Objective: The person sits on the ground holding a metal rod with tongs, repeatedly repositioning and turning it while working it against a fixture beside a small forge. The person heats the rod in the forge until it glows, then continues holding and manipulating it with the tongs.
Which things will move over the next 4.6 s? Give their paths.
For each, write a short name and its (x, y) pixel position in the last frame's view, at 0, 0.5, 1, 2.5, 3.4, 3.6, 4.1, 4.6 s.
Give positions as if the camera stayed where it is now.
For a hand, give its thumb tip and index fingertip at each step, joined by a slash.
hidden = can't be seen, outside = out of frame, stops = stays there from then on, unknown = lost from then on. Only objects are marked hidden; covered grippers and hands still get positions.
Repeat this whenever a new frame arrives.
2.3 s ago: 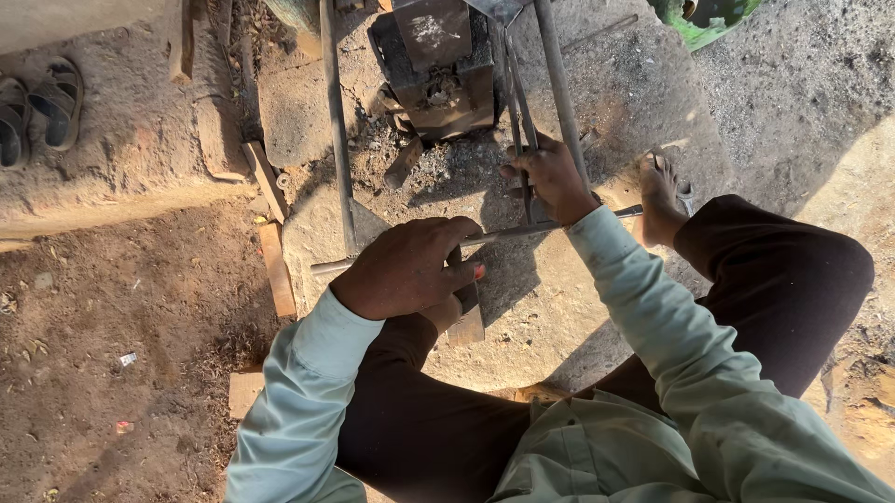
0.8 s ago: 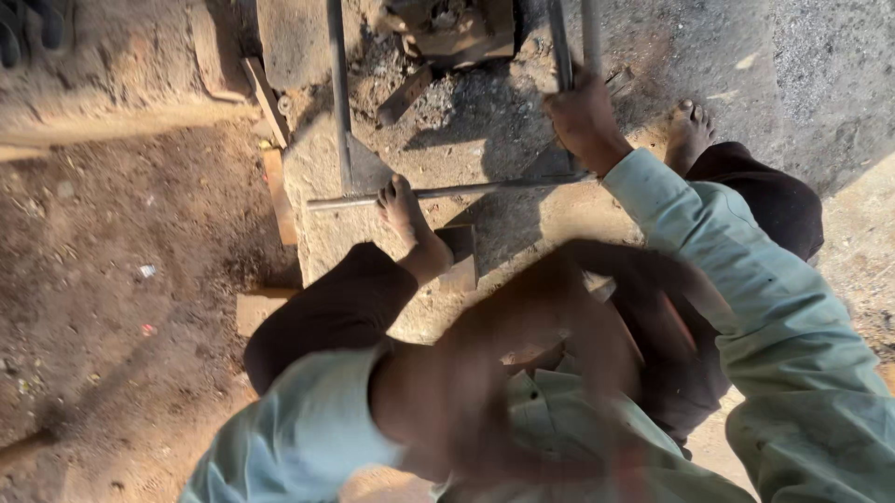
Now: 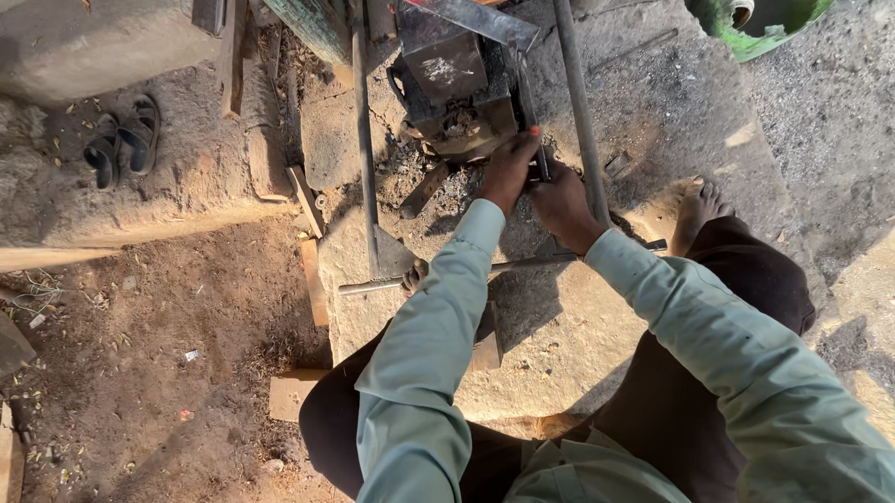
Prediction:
long iron tongs: (530, 117) (551, 134) (581, 148) (621, 157) (581, 143) (569, 141) (546, 139) (537, 137)
curved flat metal blade: (473, 17) (496, 25) (504, 37) (569, 65) (486, 43) (477, 41) (459, 38) (451, 36)
left hand: (536, 130)/(542, 135) (560, 149)/(564, 168) (590, 163)/(593, 186) (638, 164)/(634, 175) (597, 153)/(595, 177) (586, 152)/(584, 178) (560, 149)/(561, 173) (550, 150)/(556, 170)
right hand: (532, 183)/(527, 170) (548, 201)/(542, 180) (579, 218)/(575, 189) (627, 227)/(623, 216) (590, 213)/(585, 201) (578, 209)/(575, 199) (549, 207)/(541, 187) (542, 207)/(535, 187)

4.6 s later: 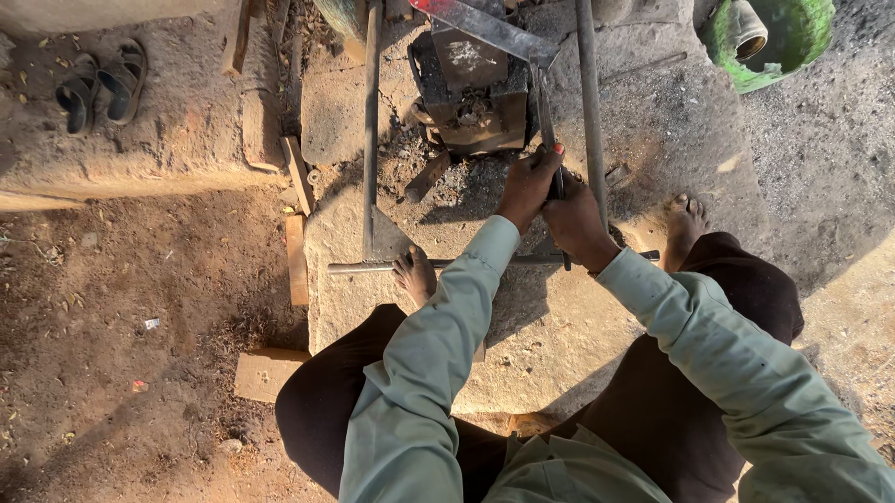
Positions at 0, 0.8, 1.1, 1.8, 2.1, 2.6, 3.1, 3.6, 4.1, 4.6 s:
long iron tongs: (548, 137) (573, 153) (585, 155) (593, 149) (577, 136) (593, 134) (600, 145) (628, 160) (643, 180) (613, 154)
curved flat metal blade: (477, 24) (489, 36) (501, 38) (512, 30) (517, 22) (536, 17) (535, 26) (536, 41) (532, 65) (525, 43)
left hand: (559, 151)/(562, 172) (587, 163)/(578, 191) (599, 168)/(591, 197) (605, 161)/(598, 191) (587, 146)/(585, 174) (605, 145)/(599, 173) (616, 159)/(610, 186) (647, 172)/(634, 199) (667, 196)/(650, 216) (632, 166)/(622, 190)
right hand: (545, 207)/(540, 186) (571, 223)/(566, 210) (582, 228)/(579, 217) (585, 222)/(585, 208) (567, 204)/(565, 193) (578, 196)/(581, 183) (586, 213)/(590, 204) (624, 230)/(623, 215) (646, 255)/(645, 251) (610, 224)/(609, 206)

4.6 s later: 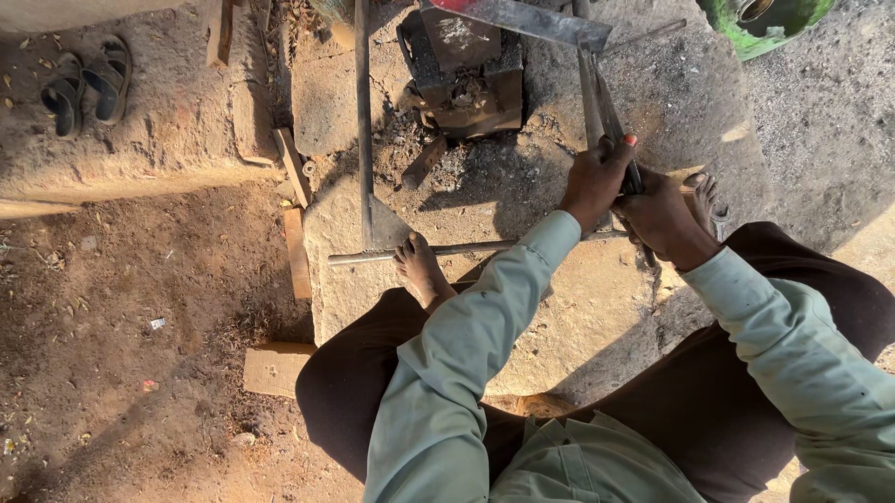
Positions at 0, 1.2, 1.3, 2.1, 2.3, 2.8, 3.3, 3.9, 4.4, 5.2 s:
long iron tongs: (613, 129) (599, 116) (599, 117) (608, 121) (609, 120) (635, 133) (630, 128) (603, 111) (573, 91) (553, 113)
curved flat metal blade: (517, 17) (504, 10) (501, 12) (503, 16) (496, 18) (535, 19) (546, 11) (570, 2) (582, 2) outside
left hand: (633, 141)/(623, 166) (619, 126)/(611, 157) (619, 126)/(610, 159) (627, 130)/(620, 163) (627, 129)/(620, 163) (659, 143)/(644, 175) (650, 141)/(637, 176) (616, 123)/(610, 151) (581, 101)/(583, 123) (565, 125)/(564, 145)
right hand: (612, 201)/(610, 183) (603, 191)/(597, 176) (600, 191)/(599, 178) (610, 195)/(609, 187) (612, 196)/(612, 186) (635, 208)/(634, 196) (621, 206)/(619, 187) (578, 180)/(584, 169) (546, 159)/(551, 141) (542, 177)/(543, 158)

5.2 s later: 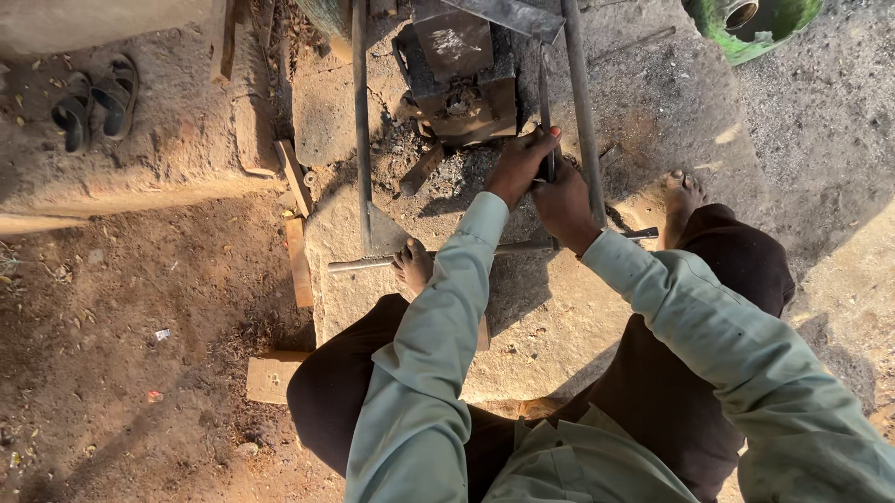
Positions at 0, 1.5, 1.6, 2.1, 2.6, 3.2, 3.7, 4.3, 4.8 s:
long iron tongs: (545, 119) (580, 108) (584, 111) (627, 126) (634, 149) (595, 119) (583, 109) (579, 110) (588, 115)
curved flat metal blade: (503, 11) outside (541, 8) (544, 20) (523, 38) (525, 16) (543, 12) (524, 17) (516, 19)
left hand: (557, 130)/(557, 150) (593, 115)/(590, 137) (602, 119)/(600, 142) (648, 136)/(637, 161) (661, 163)/(645, 181) (617, 127)/(610, 150) (600, 118)/(594, 147) (597, 120)/(592, 148) (609, 122)/(595, 155)
right hand: (537, 181)/(538, 163) (562, 173)/(567, 155) (566, 180)/(575, 171) (621, 193)/(620, 185) (638, 218)/(637, 215) (594, 187)/(593, 176) (577, 177)/(576, 167) (576, 183)/(576, 178) (586, 187)/(588, 180)

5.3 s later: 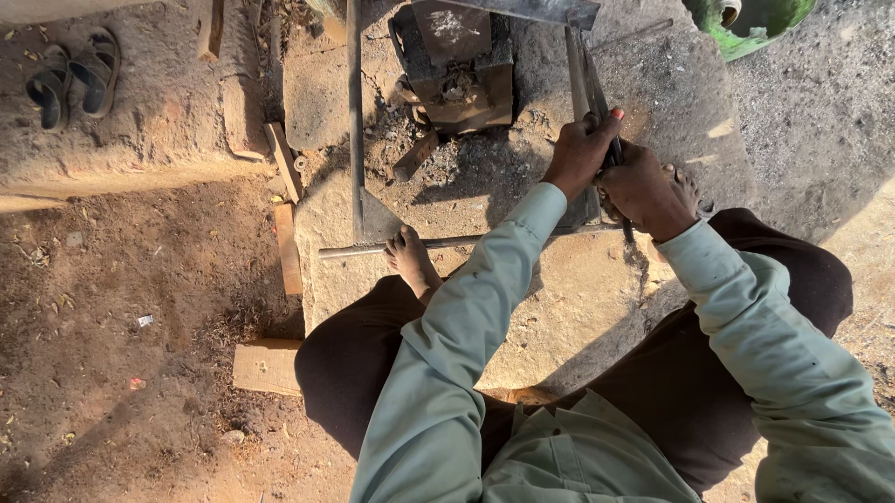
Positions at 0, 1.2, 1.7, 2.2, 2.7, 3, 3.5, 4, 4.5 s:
long iron tongs: (600, 105) (628, 131) (618, 119) (593, 105) (576, 91) (591, 98) (612, 103) (588, 96) (596, 106)
curved flat metal blade: (529, 7) (532, 26) hidden hidden hidden hidden hidden hidden hidden
left hand: (620, 113)/(607, 147) (654, 142)/(636, 173) (635, 130)/(625, 158) (608, 114)/(598, 144) (589, 99)/(581, 127) (608, 107)/(594, 137) (629, 113)/(613, 146) (603, 106)/(592, 137) (617, 114)/(602, 149)
right hand: (594, 176)/(595, 166) (632, 209)/(628, 196) (607, 188)/(609, 180) (578, 175)/(583, 166) (554, 152)/(558, 139) (571, 163)/(577, 151) (593, 175)/(594, 158) (574, 166)/(579, 157) (590, 179)/(588, 162)

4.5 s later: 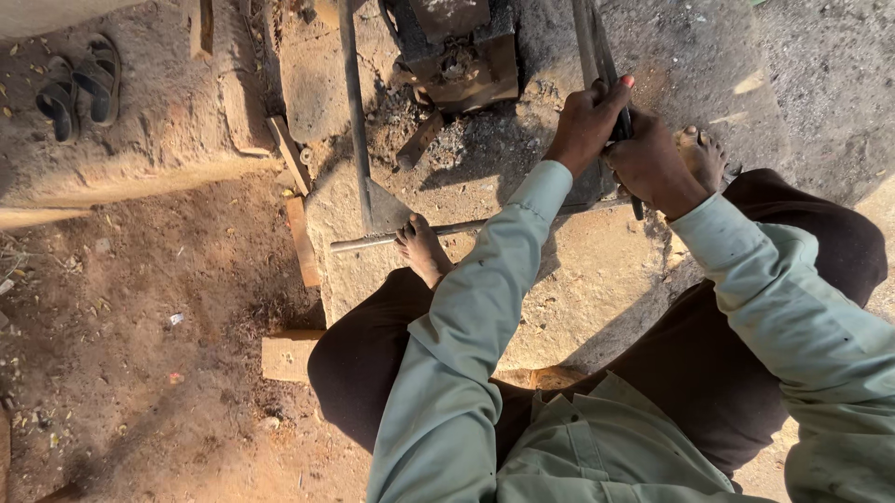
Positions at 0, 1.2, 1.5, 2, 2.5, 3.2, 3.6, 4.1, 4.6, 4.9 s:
long iron tongs: (607, 73) (548, 76) (552, 68) (549, 55) (532, 72) (546, 56) (567, 61) (592, 65) (637, 74) (656, 93)
left hand: (630, 80)/(615, 118) (562, 87)/(559, 115) (562, 79)/(557, 107) (561, 61)/(563, 86) (544, 90)/(542, 109) (555, 65)/(556, 86) (581, 68)/(577, 92) (611, 73)/(602, 101) (662, 85)/(648, 116) (684, 104)/(663, 130)
right hand: (603, 152)/(601, 134) (534, 147)/(535, 125) (539, 137)/(538, 122) (540, 128)/(543, 112) (528, 150)/(527, 119) (533, 127)/(534, 101) (553, 131)/(553, 113) (581, 139)/(581, 127) (629, 156)/(631, 147) (656, 172)/(655, 164)

